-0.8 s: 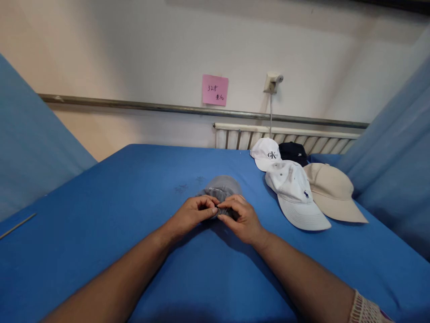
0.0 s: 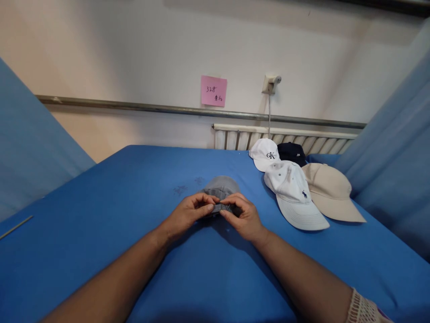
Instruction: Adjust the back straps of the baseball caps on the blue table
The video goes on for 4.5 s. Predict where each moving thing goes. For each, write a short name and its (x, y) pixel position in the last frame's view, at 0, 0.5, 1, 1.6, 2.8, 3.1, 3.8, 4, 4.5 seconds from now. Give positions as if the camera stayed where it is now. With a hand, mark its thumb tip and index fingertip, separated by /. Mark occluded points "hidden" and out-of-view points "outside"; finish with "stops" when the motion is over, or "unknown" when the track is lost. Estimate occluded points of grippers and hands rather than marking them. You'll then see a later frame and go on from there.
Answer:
left hand: (215, 207)/(212, 209) (215, 207)/(213, 208) (218, 208)/(212, 212) (220, 213)/(217, 206) (221, 216)/(221, 209) (221, 215)/(220, 209) (222, 221)/(225, 211) (220, 221)/(227, 204) (216, 215)/(221, 203)
right hand: (221, 212)/(221, 204) (222, 212)/(221, 204) (220, 215)/(219, 207) (221, 213)/(226, 207) (229, 210)/(231, 212) (230, 211)/(232, 212) (224, 219)/(222, 206) (219, 227)/(220, 215) (223, 227)/(224, 225)

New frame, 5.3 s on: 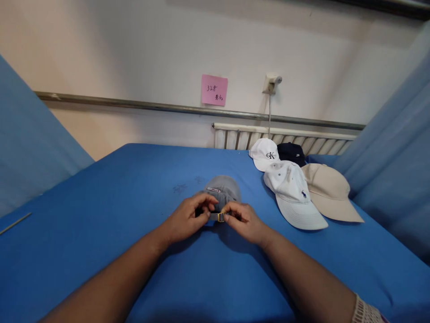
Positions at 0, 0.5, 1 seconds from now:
gray denim baseball cap: (219, 199) (218, 201) (218, 209)
left hand: (211, 213)/(218, 207) (211, 209)/(211, 206) (202, 215)/(204, 215)
right hand: (223, 220)/(222, 220) (225, 228)/(219, 226) (226, 217)/(221, 216)

